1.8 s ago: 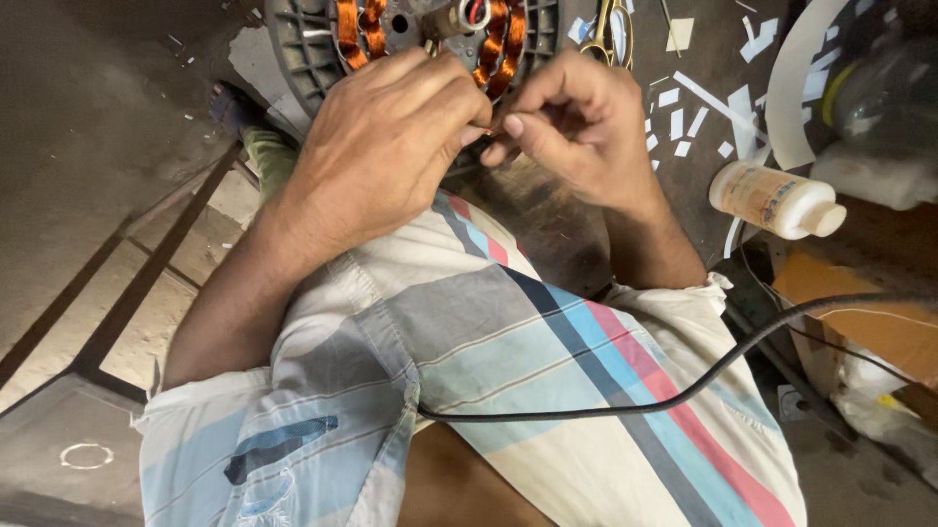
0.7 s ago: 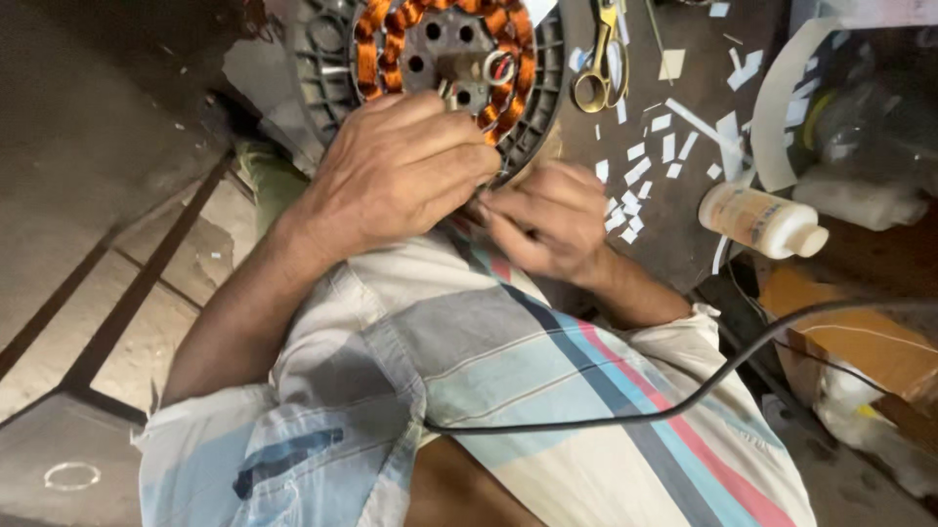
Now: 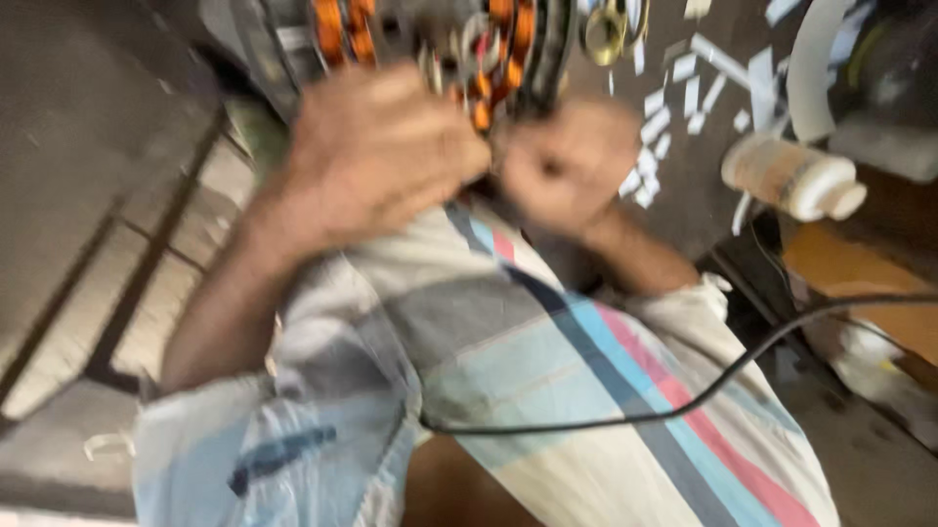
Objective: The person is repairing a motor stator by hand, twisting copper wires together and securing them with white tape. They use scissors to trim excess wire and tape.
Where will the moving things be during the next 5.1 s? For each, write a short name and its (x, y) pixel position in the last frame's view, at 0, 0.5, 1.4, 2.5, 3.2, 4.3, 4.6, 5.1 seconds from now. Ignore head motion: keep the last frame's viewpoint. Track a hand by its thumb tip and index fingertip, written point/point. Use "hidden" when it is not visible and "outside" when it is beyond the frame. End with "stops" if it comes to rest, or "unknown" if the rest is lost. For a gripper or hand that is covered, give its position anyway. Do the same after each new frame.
copper-wound motor stator with lead wires: (428, 29) outside outside outside outside outside outside hidden
gray ribbed plastic spool: (407, 37) (407, 37) (407, 37) (407, 37) (407, 37) outside outside hidden
left hand: (464, 180)/(474, 161) (479, 166)/(481, 157) (449, 167)/(460, 145) (444, 161)/(452, 147) (187, 218)/(142, 128) outside outside unknown
right hand: (505, 139)/(515, 150) (487, 167)/(501, 173) (492, 191)/(499, 182) (479, 137)/(486, 134) (536, 183)/(500, 53) unknown

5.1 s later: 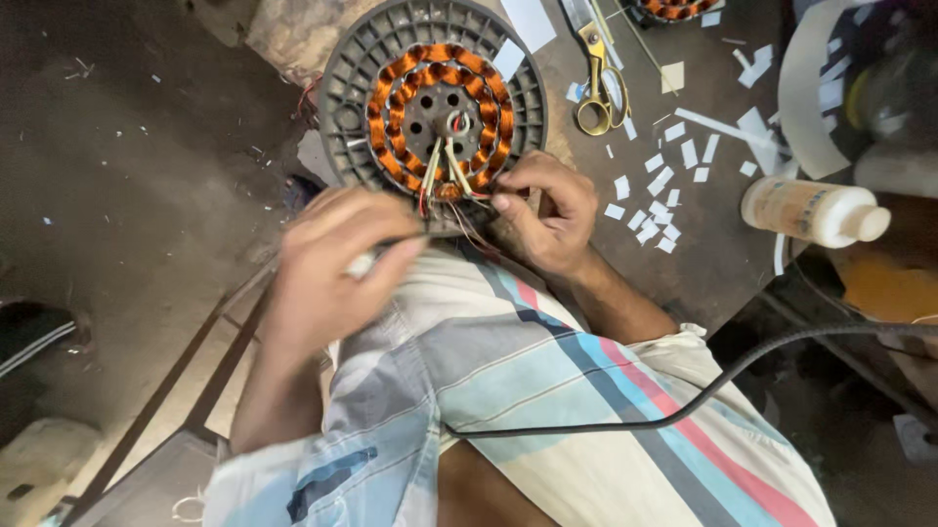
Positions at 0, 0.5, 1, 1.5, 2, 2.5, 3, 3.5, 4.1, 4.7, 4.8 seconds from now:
copper-wound motor stator with lead wires: (440, 120) (424, 130) (423, 117) (419, 121) (412, 126) (417, 121) (419, 119) (419, 114) (417, 107) stops
left hand: (417, 236)/(409, 222) (463, 222)/(461, 207) (461, 233)/(449, 180) (417, 250)/(406, 180) (438, 210)/(436, 166) (414, 172)/(404, 165) (444, 172)/(434, 166) (463, 181)/(457, 168) (472, 184)/(469, 165) (467, 185)/(463, 170) (464, 182)/(460, 164)
right hand: (497, 197)/(505, 183) (485, 199)/(486, 191) (520, 169)/(534, 189) (459, 221)/(455, 184) (458, 188)/(465, 179) (458, 196)/(452, 175) (495, 177)/(497, 170) (501, 199)/(510, 173) (497, 172)/(501, 174) (493, 152)/(501, 154) (492, 152)/(500, 155)

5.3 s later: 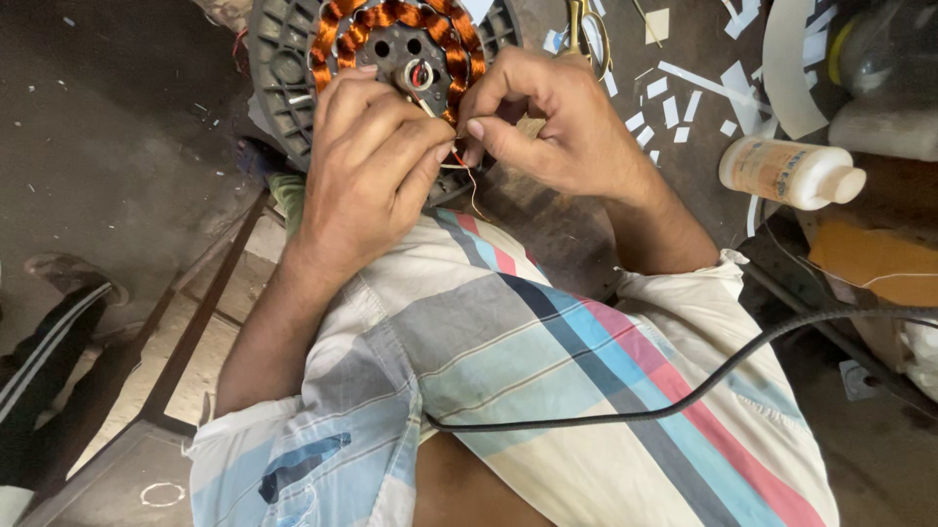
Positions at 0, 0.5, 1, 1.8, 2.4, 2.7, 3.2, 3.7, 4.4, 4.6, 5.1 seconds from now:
copper-wound motor stator with lead wires: (399, 60) (395, 54) (396, 47) (381, 22) (368, 10) (363, 5) outside outside outside outside outside
left hand: (448, 150)/(441, 137) (438, 146)/(442, 127) (447, 146)/(443, 129) (445, 134)/(441, 113) (432, 134)/(428, 109) (433, 136)/(432, 111) (412, 137)/(409, 106) (406, 132)/(403, 101) (404, 122)/(390, 95) (395, 122)/(366, 86) (376, 123)/(351, 97)
right hand: (476, 121)/(487, 123) (464, 111)/(476, 117) (470, 119)/(471, 103) (458, 117)/(465, 103) (461, 132)/(464, 119) (474, 77)/(473, 63) (465, 85)/(463, 85) (457, 110)/(463, 113) (465, 138)/(466, 69) (429, 138)/(420, 88) (397, 96)/(435, 95)

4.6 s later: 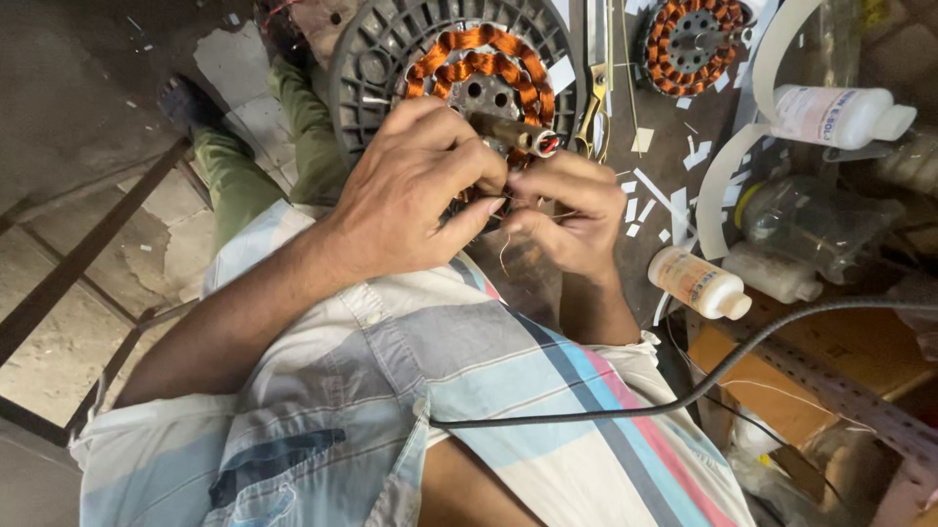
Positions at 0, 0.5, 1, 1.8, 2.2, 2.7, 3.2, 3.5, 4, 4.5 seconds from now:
copper-wound motor stator with lead wires: (478, 98) (470, 100) (473, 132) (465, 157) (467, 163) (473, 169) (464, 161) (465, 159) (476, 163) (467, 157)
gray ribbed plastic spool: (459, 91) (459, 91) (448, 101) (427, 103) stops
left hand: (495, 207)/(490, 180) (477, 201)/(475, 182) (439, 225)/(407, 78) (486, 228)/(497, 214) (485, 226)/(493, 216) (501, 229)/(503, 221) (493, 236)/(514, 224) (493, 235)/(512, 222) (501, 233)/(520, 217) (498, 222)/(513, 211)
right hand: (503, 219)/(509, 183) (493, 184)/(512, 188) (564, 264)/(592, 152) (511, 226)/(538, 206) (497, 251)/(508, 242) (541, 236)/(540, 224) (514, 234)/(526, 233) (513, 227)/(525, 231) (532, 215)/(532, 219) (517, 200)/(519, 207)

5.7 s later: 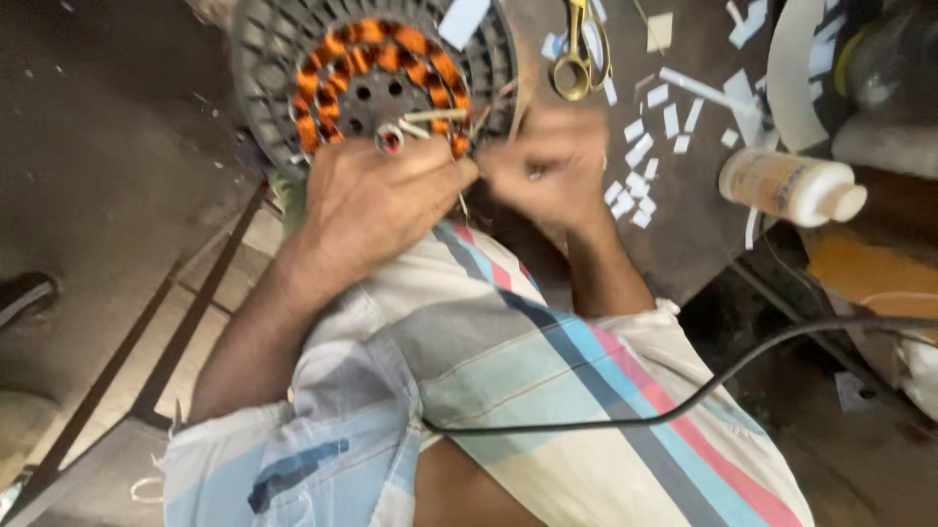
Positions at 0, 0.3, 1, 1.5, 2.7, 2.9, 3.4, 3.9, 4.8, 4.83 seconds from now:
copper-wound motor stator with lead wires: (381, 101) (379, 95) (379, 92) (377, 90) (373, 82) (372, 80) (370, 82) (369, 92) (359, 94) (361, 94)
left hand: (456, 188)/(469, 169) (455, 183)/(464, 167) (457, 180)/(461, 169) (451, 190)/(459, 170) (453, 169)/(447, 158) (453, 166)/(447, 155) (402, 207)/(419, 182) (425, 207)/(427, 191) (439, 192)/(455, 170) (439, 189)/(454, 169)
right hand: (488, 168)/(492, 157) (481, 181)/(490, 177) (484, 184)/(489, 179) (487, 178)/(491, 171) (465, 159)/(476, 138) (465, 128)/(478, 123) (485, 126)/(519, 138) (463, 195)/(464, 184) (482, 201)/(491, 200) (484, 197)/(493, 195)

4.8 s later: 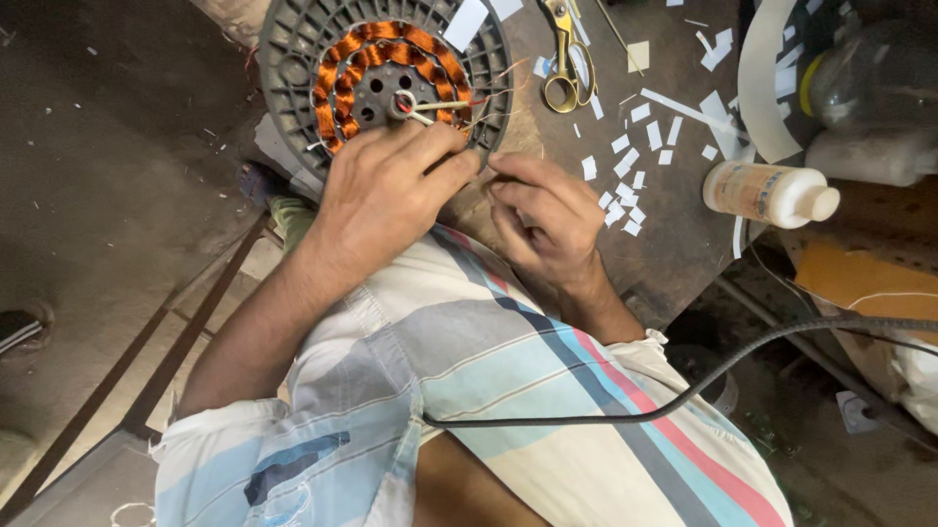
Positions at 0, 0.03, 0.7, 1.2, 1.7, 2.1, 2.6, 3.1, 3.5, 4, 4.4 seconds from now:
copper-wound motor stator with lead wires: (391, 97) (393, 97) (387, 87) (389, 89) (388, 89) (385, 84) (382, 73) stops
left hand: (456, 180)/(470, 161) (456, 177)/(469, 160) (479, 167)/(465, 156) (462, 164)/(468, 149) (464, 167)/(462, 156) (462, 177)/(463, 166) (457, 180)/(458, 165) (457, 178)/(461, 158) (450, 182)/(453, 166) (456, 182)/(460, 168) (450, 188)/(455, 172)
right hand: (492, 191)/(500, 187) (493, 187)/(502, 183) (500, 141)/(509, 143) (483, 140)/(492, 148) (484, 174)/(484, 157) (489, 177)/(490, 166) (482, 180)/(490, 171) (477, 168)/(487, 163) (478, 183)/(490, 176) (480, 186)/(486, 179) (474, 189)/(482, 179)

